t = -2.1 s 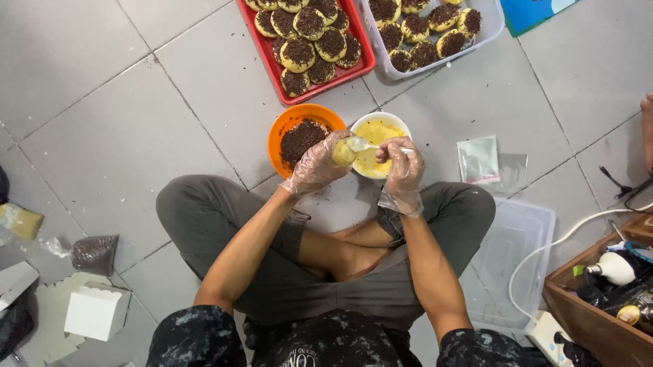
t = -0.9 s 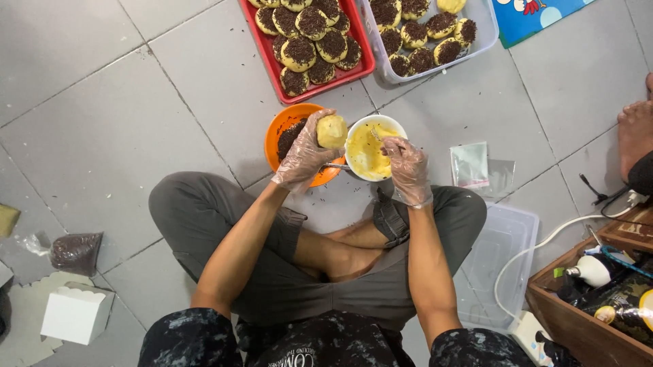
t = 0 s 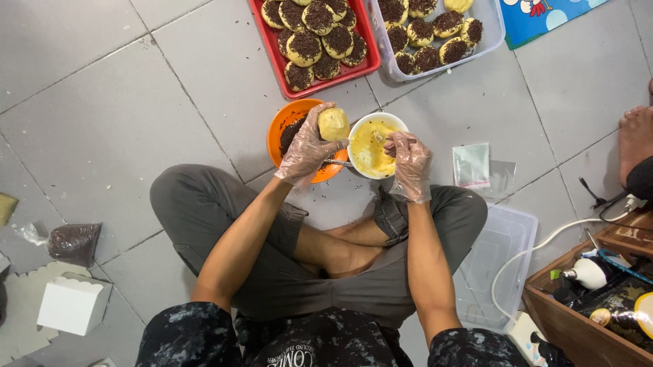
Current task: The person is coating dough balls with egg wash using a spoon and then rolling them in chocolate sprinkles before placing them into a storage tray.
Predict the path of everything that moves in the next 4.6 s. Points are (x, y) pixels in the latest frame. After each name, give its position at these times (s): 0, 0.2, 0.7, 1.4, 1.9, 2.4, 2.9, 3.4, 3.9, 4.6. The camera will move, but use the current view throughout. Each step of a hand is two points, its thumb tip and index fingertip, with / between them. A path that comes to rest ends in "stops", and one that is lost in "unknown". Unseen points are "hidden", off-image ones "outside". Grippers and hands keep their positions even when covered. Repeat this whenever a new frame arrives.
round yellow dough ball: (334, 124) (334, 125) (335, 125) (342, 135) (344, 139) (346, 137) (346, 140) (349, 145) stops
left hand: (348, 143)/(329, 104) (350, 144)/(332, 106) (349, 147)/(332, 106) (361, 158)/(347, 119) (359, 161)/(347, 122) (358, 160)/(347, 119) (359, 162)/(351, 122) (365, 167)/(358, 128) stops
right hand: (397, 133)/(390, 139) (399, 133)/(388, 139) (393, 131)/(387, 135) (396, 141)/(384, 143) (401, 144)/(388, 143) (407, 137)/(396, 137) (404, 139)/(391, 141) (396, 139)/(384, 139) (390, 145)/(377, 150) (396, 147)/(384, 151)

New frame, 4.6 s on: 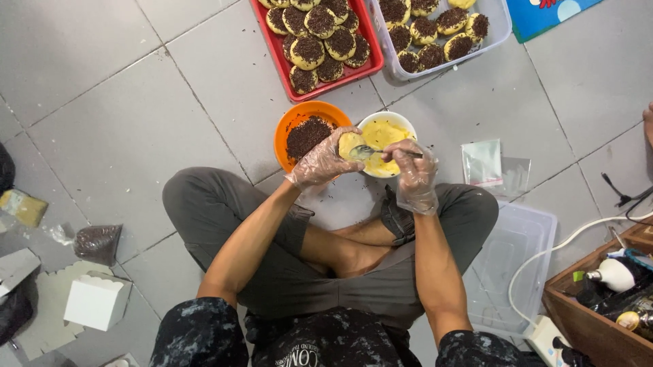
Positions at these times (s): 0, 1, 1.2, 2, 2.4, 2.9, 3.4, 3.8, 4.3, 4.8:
round yellow dough ball: (351, 147) (353, 150) (355, 152) (356, 155) (356, 155) (350, 144) (349, 155) (352, 161) (338, 133) (336, 128)
metal spoon with yellow coating: (384, 152) (392, 148) (394, 148) (381, 152) (387, 150) (409, 148) (375, 157) (386, 157) (416, 137) (386, 143)
left hand: (364, 170)/(361, 132) (365, 171)/(360, 131) (366, 173)/(361, 133) (363, 176)/(362, 137) (359, 173)/(363, 138) (362, 167)/(356, 123) (352, 179)/(362, 134) (351, 188)/(365, 145) (355, 156)/(342, 110) (350, 149)/(334, 106)
right hand: (396, 148)/(385, 152) (407, 145)/(393, 149) (407, 143)/(394, 146) (388, 146)/(377, 152) (398, 142)/(387, 149) (431, 138)/(418, 135) (397, 146)/(388, 150) (402, 142)/(396, 147) (426, 128)/(423, 134) (387, 143)/(380, 141)

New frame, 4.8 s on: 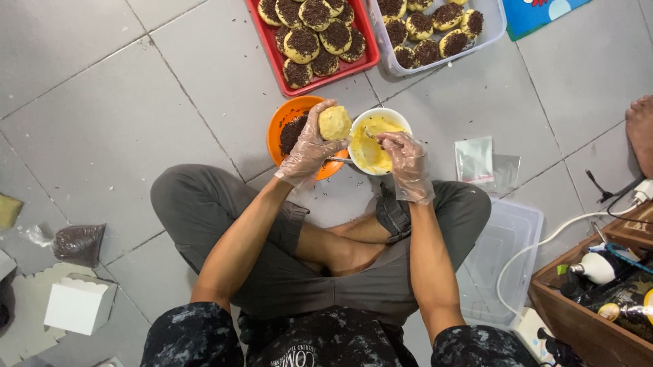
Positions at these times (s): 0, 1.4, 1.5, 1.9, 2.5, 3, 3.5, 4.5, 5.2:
round yellow dough ball: (335, 123) (348, 139) (349, 140) (350, 143) (352, 144) (353, 145) (355, 146) (328, 117) (289, 91)
metal spoon with yellow coating: (384, 140) (400, 138) (393, 145) (400, 142) (389, 150) (387, 150) (391, 150) (404, 138) (402, 151)
left hand: (348, 146)/(332, 101) (361, 165)/(355, 120) (361, 165)/(357, 120) (361, 165)/(360, 123) (363, 165)/(362, 125) (364, 165)/(361, 127) (366, 171)/(367, 127) (345, 139)/(333, 96) (313, 108)/(286, 71)
right hand: (385, 139)/(378, 137) (425, 139)/(413, 137) (417, 142)/(403, 141) (424, 142)/(410, 141) (408, 148)/(391, 150) (404, 147)/(387, 149) (412, 144)/(399, 147) (411, 137)/(407, 137) (357, 168)/(356, 165)

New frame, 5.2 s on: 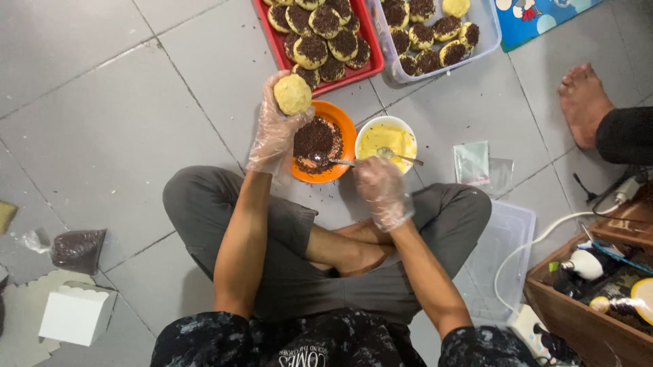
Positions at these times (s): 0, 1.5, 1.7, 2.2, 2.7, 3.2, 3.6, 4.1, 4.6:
round yellow dough ball: (293, 94) (298, 93) (296, 92) (296, 93) (306, 115) (323, 133) (326, 136) (327, 134) (313, 118)
metal sprinkle spoon: (337, 161) (339, 158) (346, 147) (320, 166) (331, 165) (347, 153) (349, 146) (344, 149) (353, 153)
left hand: (317, 111)/(291, 73) (317, 116)/(295, 72) (316, 115)/(293, 71) (316, 114)/(292, 70) (317, 135)/(313, 96) (325, 157)/(333, 121) (334, 157)/(339, 119) (330, 157)/(334, 118) (322, 141)/(322, 100)
right hand: (356, 171)/(355, 169) (351, 162)/(353, 166) (352, 148)/(355, 159) (329, 174)/(330, 176) (345, 174)/(341, 173) (359, 166)/(361, 165) (357, 162)/(360, 156) (354, 163)/(354, 156) (362, 167)/(365, 166)

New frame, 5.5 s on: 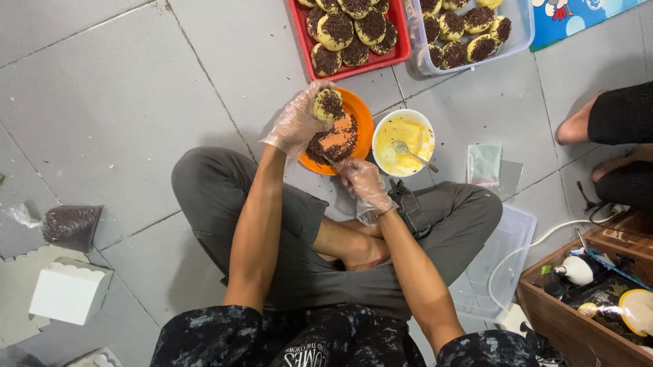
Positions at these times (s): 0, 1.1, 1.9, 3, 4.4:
round yellow dough ball: (328, 104) (343, 129) (344, 127) (344, 126) (332, 107)
metal sprinkle spoon: (332, 161) (367, 146) (369, 143) (369, 144) (334, 164)
left hand: (333, 129)/(340, 86) (346, 156)/(356, 119) (344, 153)/(356, 115) (343, 155)/(349, 113) (334, 135)/(336, 85)
right hand: (342, 170)/(338, 170) (374, 160)/(375, 154) (372, 158)/(378, 153) (373, 157)/(377, 153) (342, 169)/(341, 171)

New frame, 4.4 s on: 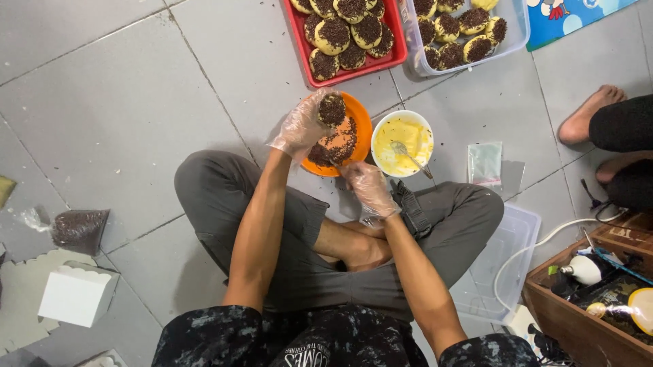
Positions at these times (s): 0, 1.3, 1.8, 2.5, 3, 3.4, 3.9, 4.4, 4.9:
round yellow dough ball: (332, 109) (339, 128) (336, 125) (330, 126) (332, 124) (343, 137) (347, 142) (346, 144) (352, 145)
metal sprinkle spoon: (336, 165) (361, 148) (355, 157) (352, 156) (348, 162) (345, 162) hidden hidden hidden
left hand: (334, 136)/(335, 87) (331, 151)/(345, 116) (337, 156)/(345, 117) (332, 153)/(340, 118) (333, 151)/(342, 112) (338, 160)/(356, 123) (334, 163)/(352, 126) (337, 165)/(355, 129) (323, 151)/(341, 117)
right hand: (343, 169)/(342, 172) (365, 162)/(366, 157) (359, 165)/(359, 164) (359, 166)/(359, 161) (353, 171)/(361, 160) (349, 168)/(374, 135) (341, 155)/(357, 125) (349, 152)/(354, 129) (349, 152)/(364, 133)

